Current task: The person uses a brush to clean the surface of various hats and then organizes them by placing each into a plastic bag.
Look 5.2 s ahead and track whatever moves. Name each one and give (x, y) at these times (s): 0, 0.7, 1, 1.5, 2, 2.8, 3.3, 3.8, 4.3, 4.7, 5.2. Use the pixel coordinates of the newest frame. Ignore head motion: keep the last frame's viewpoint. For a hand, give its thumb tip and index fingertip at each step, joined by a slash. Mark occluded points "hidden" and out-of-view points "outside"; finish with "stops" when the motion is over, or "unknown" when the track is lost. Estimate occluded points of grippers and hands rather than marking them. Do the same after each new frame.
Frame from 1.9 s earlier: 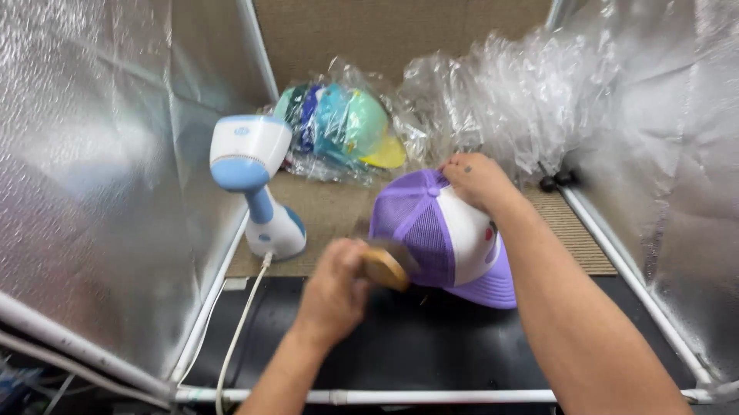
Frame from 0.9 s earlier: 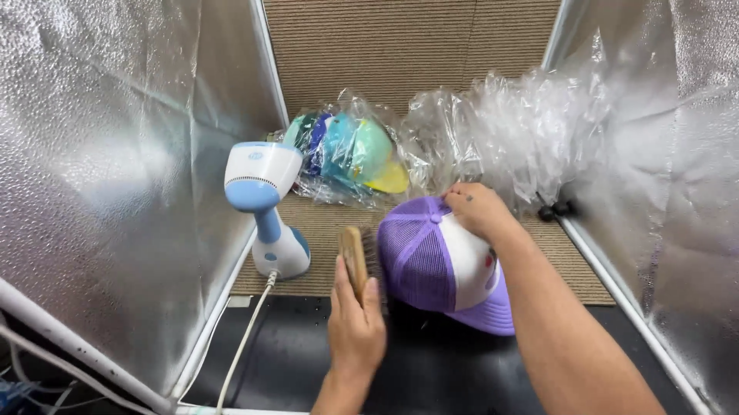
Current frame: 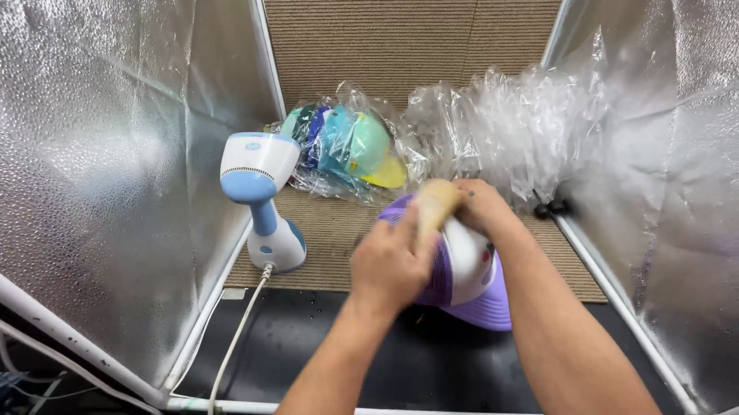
purple and white trucker cap: (453, 258) (443, 254) (443, 256) (437, 256) (442, 247) (443, 253) (447, 251) (450, 257) (457, 252) (457, 252) (450, 248)
wooden bristle brush: (432, 214) (387, 193) (365, 229) (351, 249) (343, 233) (366, 262) (383, 210) (449, 257) (451, 220) (457, 213) (383, 218)
left hand: (430, 238)/(409, 212) (402, 222)/(382, 201) (373, 242)/(360, 243) (372, 263)/(345, 237) (346, 251)/(320, 241) (357, 264)/(366, 267) (398, 220)/(378, 209) (439, 288)/(433, 248) (437, 242)/(429, 215) (437, 221)/(428, 204) (377, 207)/(371, 213)
right hand: (451, 200)/(445, 203) (448, 195)/(442, 199) (450, 202)/(445, 200) (447, 200)/(442, 195) (451, 193)/(445, 199) (475, 213)/(481, 197) (470, 191)/(469, 198) (473, 192)/(471, 205) (471, 193)/(469, 200) (473, 194)/(466, 197) (469, 192)/(461, 196)

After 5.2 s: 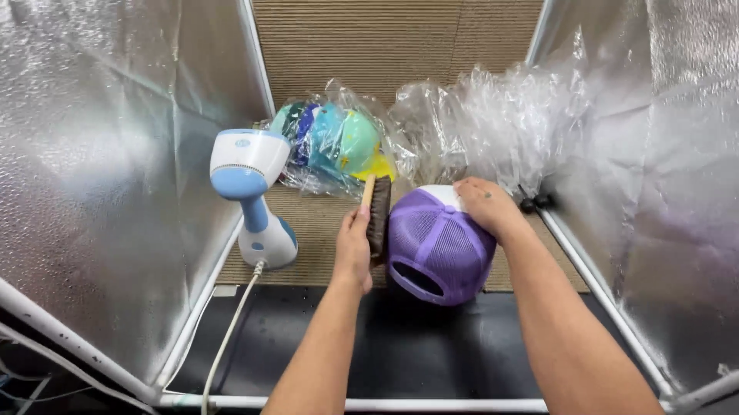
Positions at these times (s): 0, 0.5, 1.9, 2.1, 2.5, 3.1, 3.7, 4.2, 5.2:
purple and white trucker cap: (441, 244) (438, 251) (437, 258) stops
wooden bristle brush: (375, 216) (444, 238) (368, 238) (438, 231) (366, 235) (420, 228) (380, 242) (367, 253) (373, 239)
left hand: (369, 204)/(363, 211) (432, 270)/(414, 234) (373, 248)/(357, 234) (429, 266)/(412, 228) (370, 249)/(354, 238) (420, 255)/(401, 231) (379, 265)/(357, 243) (369, 247)/(361, 248) (381, 263)/(352, 239)
right hand: (459, 190)/(451, 194) (435, 194)/(430, 197) (439, 192)/(433, 194) (440, 190)/(431, 193) (440, 193)/(434, 193) (441, 190)/(439, 195) stops

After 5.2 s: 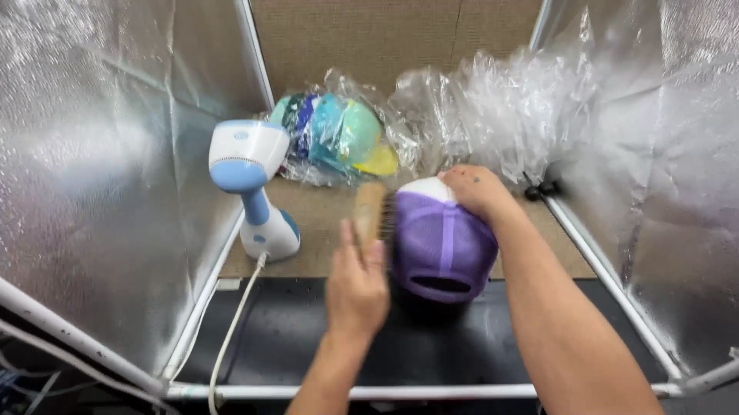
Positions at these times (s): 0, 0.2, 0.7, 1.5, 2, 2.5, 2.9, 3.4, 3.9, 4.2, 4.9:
wooden bristle brush: (374, 220) (375, 248) (368, 259) (402, 182) (454, 220) (461, 214) (368, 227) (404, 248) (443, 208) (364, 210) (473, 187)
left hand: (383, 244)/(353, 221) (383, 263)/(374, 260) (380, 265)/(369, 274) (413, 211)/(386, 201) (448, 245)/(419, 212) (450, 240)/(419, 210) (382, 248)/(357, 238) (411, 276)/(379, 242) (435, 234)/(406, 206) (369, 223)/(344, 218) (419, 155)/(429, 155)
right hand: (444, 175)/(442, 180) (444, 170)/(441, 181) (445, 169)/(442, 180) (444, 171)/(442, 178) (445, 169)/(442, 177) (445, 171)/(441, 179) (447, 168)/(443, 180) (445, 167)/(440, 178) (449, 165)/(442, 174) (454, 166)/(449, 173) (467, 229)/(484, 197)

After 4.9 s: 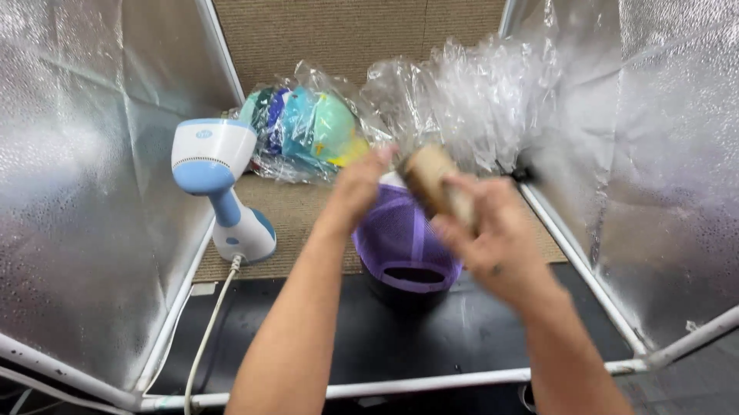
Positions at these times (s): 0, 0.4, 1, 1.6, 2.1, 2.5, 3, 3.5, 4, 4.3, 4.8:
wooden bristle brush: (440, 188) (485, 235) (427, 233) (475, 256) (479, 249) (475, 248) (439, 226) (492, 237) (469, 220) (474, 181) (457, 239)
left hand: (388, 159)/(398, 158) (396, 181)/(399, 177) (393, 185)/(397, 174) (395, 181)/(397, 175) (394, 180)/(397, 175) (392, 178)/(394, 174) (392, 184)/(397, 175) (393, 182)/(398, 173) (399, 179)/(397, 184) (397, 169)/(389, 148) (449, 265)/(443, 231)
right hand: (437, 229)/(450, 198) (491, 242)/(497, 226) (441, 263)/(451, 227) (478, 240)/(481, 238) (482, 254)/(492, 231) (478, 236)/(477, 239) (456, 237)/(461, 208) (499, 244)/(497, 233) (478, 216)/(483, 202) (473, 208)/(487, 179) (408, 167)/(403, 165)

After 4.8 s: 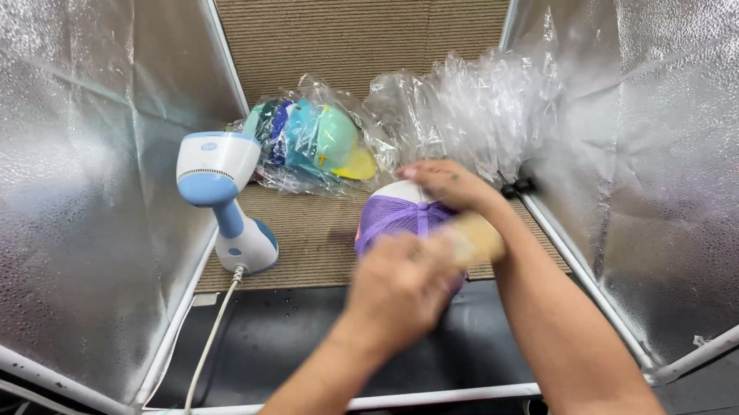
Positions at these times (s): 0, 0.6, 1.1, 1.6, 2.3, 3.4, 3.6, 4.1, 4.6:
purple and white trucker cap: (410, 232) (421, 242) (416, 242) (417, 237) (431, 241) (424, 232) (424, 236) (428, 236) (418, 235)
wooden bristle brush: (458, 248) (370, 214) (338, 223) (341, 212) (406, 232) (380, 179) (411, 184) (377, 206) (320, 204)
left hand: (450, 275)/(444, 239) (379, 237)/(364, 213) (345, 214)/(332, 205) (337, 205)/(338, 201) (417, 269)/(395, 227) (386, 199)/(379, 179) (409, 199)/(405, 180) (379, 224)/(367, 213) (329, 212)/(314, 207)
right hand: (410, 175)/(404, 172) (417, 180)/(408, 178) (420, 180)/(414, 178) (459, 223)/(471, 220) (453, 179)/(454, 195) (445, 178)/(435, 178) (447, 179)/(435, 177) (448, 177)/(437, 176) (443, 167)/(443, 174)

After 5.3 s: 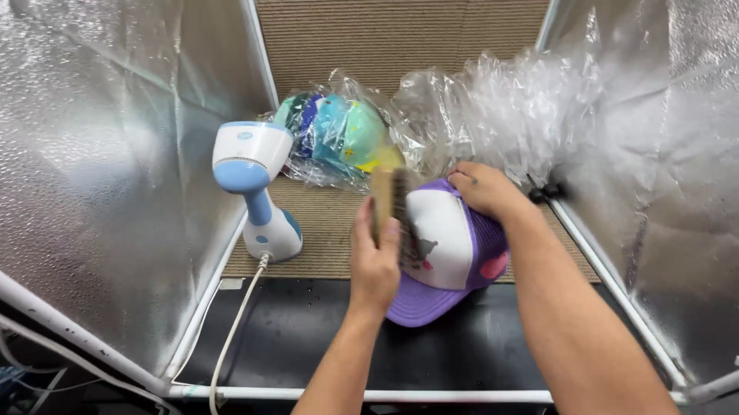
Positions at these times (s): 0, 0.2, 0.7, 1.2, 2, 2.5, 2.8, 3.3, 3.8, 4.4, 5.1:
purple and white trucker cap: (443, 248) (441, 251) (441, 242) (451, 249) (436, 233) (445, 241) (445, 242) (438, 242) (441, 247) (442, 248) (433, 244)
wooden bristle brush: (390, 211) (381, 223) (385, 211) (448, 212) (472, 275) (435, 280) (431, 291) (476, 238) (386, 202) (367, 253) (347, 235)
left hand: (396, 223)/(371, 198) (392, 241)/(364, 215) (394, 246)/(369, 211) (436, 239)/(414, 197) (436, 279)/(446, 241) (401, 266)/(427, 256) (396, 268)/(421, 259) (453, 254)/(449, 210) (402, 221)/(376, 221) (372, 268)/(350, 253) (329, 257)/(342, 224)

